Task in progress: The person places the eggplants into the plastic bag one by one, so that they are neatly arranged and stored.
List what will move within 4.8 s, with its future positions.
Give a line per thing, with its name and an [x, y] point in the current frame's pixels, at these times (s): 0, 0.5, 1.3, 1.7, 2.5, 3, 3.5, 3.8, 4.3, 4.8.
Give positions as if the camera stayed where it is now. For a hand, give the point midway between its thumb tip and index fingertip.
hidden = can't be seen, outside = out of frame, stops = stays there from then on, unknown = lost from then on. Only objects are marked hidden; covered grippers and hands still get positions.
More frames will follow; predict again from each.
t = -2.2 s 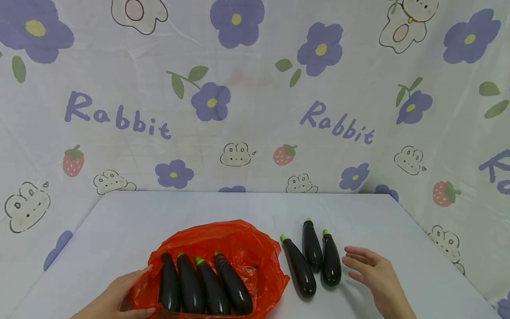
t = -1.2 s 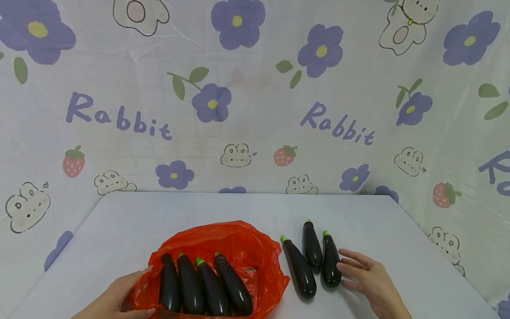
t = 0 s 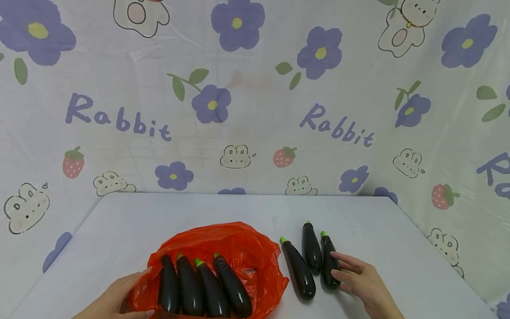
dark purple eggplant: [329, 262] [330, 263] [330, 263] [330, 263] [330, 263] [331, 262] [333, 261] [334, 259] [335, 256] [325, 248]

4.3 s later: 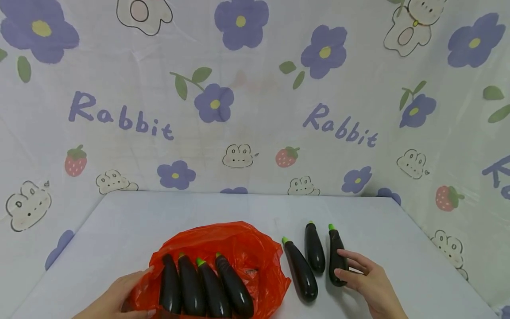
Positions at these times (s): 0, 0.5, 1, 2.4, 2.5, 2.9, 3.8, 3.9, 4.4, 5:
dark purple eggplant: [338, 257] [327, 249] [304, 259] [248, 271] [246, 270] [245, 272] [249, 274] stops
right hand: [332, 250] [324, 244] [309, 254] [254, 264] [252, 265] [252, 268] [257, 270] stops

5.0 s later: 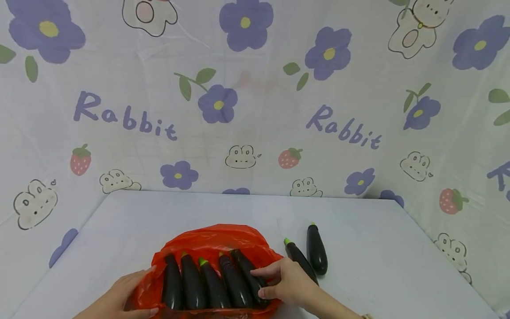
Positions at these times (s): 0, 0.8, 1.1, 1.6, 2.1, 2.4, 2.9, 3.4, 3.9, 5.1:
right hand: [259, 272] [262, 272] [285, 262] [330, 245] [324, 243] [319, 242] [318, 244] [317, 246] stops

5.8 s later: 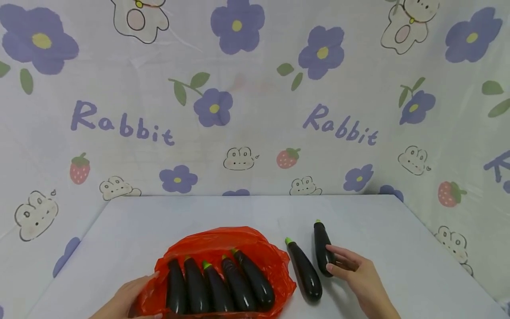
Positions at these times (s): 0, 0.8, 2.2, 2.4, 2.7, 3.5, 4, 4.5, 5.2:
dark purple eggplant: [324, 249] [321, 250] [316, 248] [316, 247] [313, 246] [300, 246] [270, 264] [227, 287] [212, 282]
right hand: [324, 246] [322, 246] [319, 244] [319, 243] [318, 243] [305, 243] [284, 260] [247, 276] [225, 271]

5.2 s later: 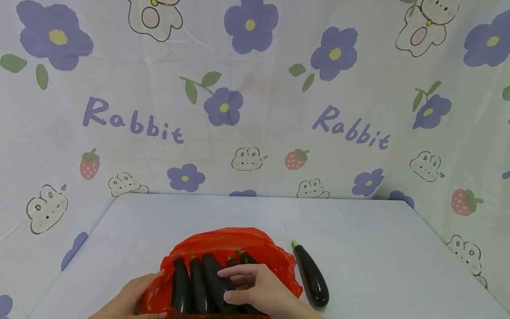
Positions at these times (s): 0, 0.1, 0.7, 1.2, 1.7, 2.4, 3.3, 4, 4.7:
right hand: [231, 272] [229, 272] [226, 269] [227, 271] [232, 270] [254, 260] [320, 245] [324, 251] [318, 254]

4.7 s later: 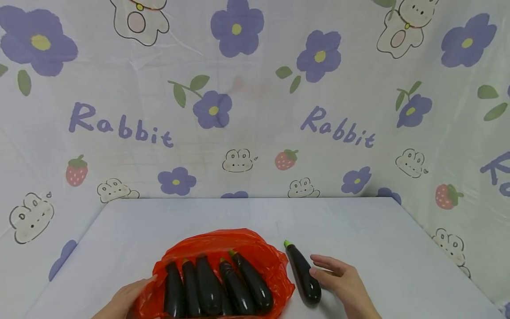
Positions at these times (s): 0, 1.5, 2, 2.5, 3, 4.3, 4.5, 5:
right hand: [309, 252] [304, 260] [302, 263] [303, 262] [303, 263] [306, 256] stops

